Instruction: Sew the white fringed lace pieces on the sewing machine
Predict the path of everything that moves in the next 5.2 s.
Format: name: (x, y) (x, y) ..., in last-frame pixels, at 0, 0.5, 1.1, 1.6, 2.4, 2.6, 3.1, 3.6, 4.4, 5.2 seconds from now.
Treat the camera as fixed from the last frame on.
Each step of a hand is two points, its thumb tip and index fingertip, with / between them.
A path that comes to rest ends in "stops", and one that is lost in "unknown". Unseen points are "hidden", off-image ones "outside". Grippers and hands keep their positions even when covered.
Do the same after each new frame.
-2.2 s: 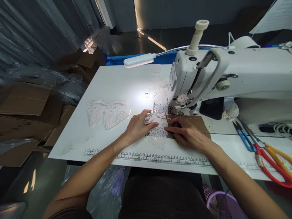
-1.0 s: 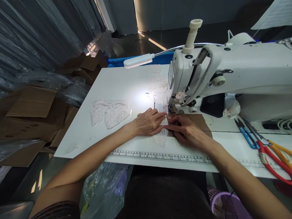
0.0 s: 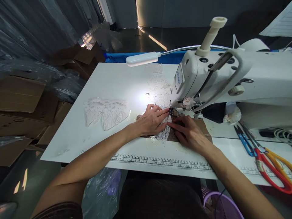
white fringed lace piece: (163, 127) (164, 125) (165, 122) (166, 120) (162, 116) (164, 120) (165, 120) (160, 115) (147, 115) (150, 115)
white fringed lace piece: (161, 89) (161, 89) (161, 89) (161, 89) (161, 89) (161, 89) (161, 89) (159, 86) (138, 103) (142, 104)
left hand: (167, 124)/(170, 116) (167, 124)/(169, 122) (168, 122)/(169, 115) (166, 113)/(166, 110) (159, 108)/(160, 103) (165, 114)/(164, 112) (166, 121)/(166, 120) (163, 85)/(168, 84) (145, 103)/(141, 104) (151, 100)/(141, 107)
right hand: (176, 131)/(167, 125) (176, 131)/(167, 125) (176, 125)/(167, 118) (176, 126)/(169, 119) (203, 136)/(195, 129) (200, 138)/(192, 132) (182, 127)/(172, 120) (181, 125)/(173, 122) (152, 108)/(154, 99) (152, 106)/(151, 109)

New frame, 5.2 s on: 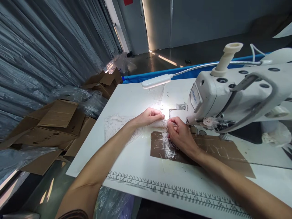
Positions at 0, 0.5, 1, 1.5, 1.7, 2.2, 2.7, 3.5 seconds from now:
white fringed lace piece: (166, 133) (166, 132) (168, 130) (161, 140) (162, 141) (161, 130) (160, 129) (164, 129)
white fringed lace piece: (157, 120) (157, 122) (158, 119) (156, 111) (160, 109) (144, 109) (145, 109) (147, 108)
left hand: (167, 117)/(156, 123) (166, 121)/(163, 125) (163, 118)/(160, 123) (151, 123)/(160, 121) (158, 117)/(170, 118) (144, 110)/(141, 116) (148, 109)/(145, 113) (148, 114)/(146, 109)
right hand: (167, 123)/(167, 126) (167, 123)/(167, 126) (172, 121)/(169, 125) (159, 121)/(165, 123) (159, 129)/(165, 130) (156, 109)/(157, 115) (159, 108)/(160, 114) (163, 106)/(167, 115)

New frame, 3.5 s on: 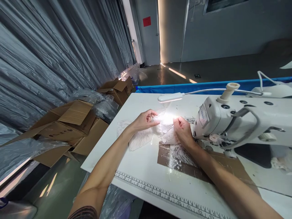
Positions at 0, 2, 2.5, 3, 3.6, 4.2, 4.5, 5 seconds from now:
white fringed lace piece: (173, 138) (185, 147) (186, 146) (193, 150) (189, 144) (189, 146) (190, 146) (189, 143)
white fringed lace piece: (158, 117) (166, 106) stops
left hand: (160, 123)/(158, 118) (167, 118)/(169, 115) (171, 120)/(169, 117) (194, 143)/(191, 142) (194, 163)/(196, 160) (195, 158)/(198, 156) (193, 149)/(197, 149) (195, 162)/(195, 163)

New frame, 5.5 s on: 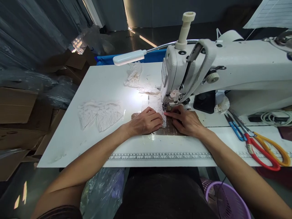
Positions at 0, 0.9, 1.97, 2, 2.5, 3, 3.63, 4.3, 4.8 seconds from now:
white fringed lace piece: (157, 109) (155, 106) (154, 104) (154, 104) (153, 101) (151, 99) (153, 94) stops
left hand: (162, 125)/(161, 125) (159, 131)/(161, 128) (160, 126)/(162, 117) (160, 126)/(162, 116) (161, 125)/(162, 113) (162, 124)/(163, 111) (161, 111)/(161, 105) (122, 122)/(119, 118) (116, 118)/(117, 123)
right hand: (173, 119)/(164, 115) (173, 122)/(164, 117) (172, 121)/(164, 115) (171, 121)/(164, 115) (171, 119)/(164, 112) (178, 110)/(172, 108) unknown

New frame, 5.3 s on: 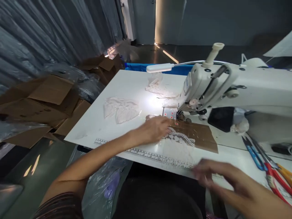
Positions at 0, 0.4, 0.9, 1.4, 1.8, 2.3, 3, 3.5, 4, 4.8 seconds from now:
white fringed lace piece: (176, 144) (174, 140) (180, 130) (173, 128) (163, 132) (165, 128) (166, 127) (165, 128) (167, 129) (169, 125)
left hand: (172, 135)/(172, 133) (162, 132)/(158, 134) (165, 121)/(166, 118) (172, 130)/(172, 120) (164, 129)/(163, 118) (164, 124)/(160, 113) (164, 124)/(160, 113) (163, 125)/(159, 112) (170, 130)/(174, 125) (172, 125)/(176, 119)
right hand: (203, 169)/(197, 161) (190, 145)/(191, 148) (193, 125)/(194, 119) (180, 124)/(182, 120) (181, 130)/(175, 125) (181, 128)/(174, 120) (182, 135)/(172, 130) (180, 137)/(171, 133) (180, 138)/(170, 132) (180, 133)/(173, 127)

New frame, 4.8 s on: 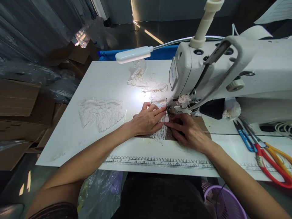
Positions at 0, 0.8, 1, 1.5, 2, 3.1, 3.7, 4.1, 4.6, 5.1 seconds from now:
white fringed lace piece: (159, 127) (161, 125) (162, 123) (163, 119) (160, 114) stops
left hand: (163, 123)/(167, 115) (164, 124)/(168, 125) (164, 126)/(167, 122) (166, 122)/(166, 114) (163, 105)/(160, 100) (168, 130)/(167, 125) (163, 127)/(164, 126) (163, 126)/(162, 129) (164, 128)/(164, 127) (163, 129)/(163, 131)
right hand: (172, 131)/(164, 125) (174, 130)/(165, 124) (174, 129)/(166, 123) (173, 123)/(166, 116) (173, 126)/(165, 118) (171, 127)/(170, 127) (173, 136)/(164, 132) (173, 137)/(163, 133) (176, 126)/(169, 121) (176, 126)/(166, 122)

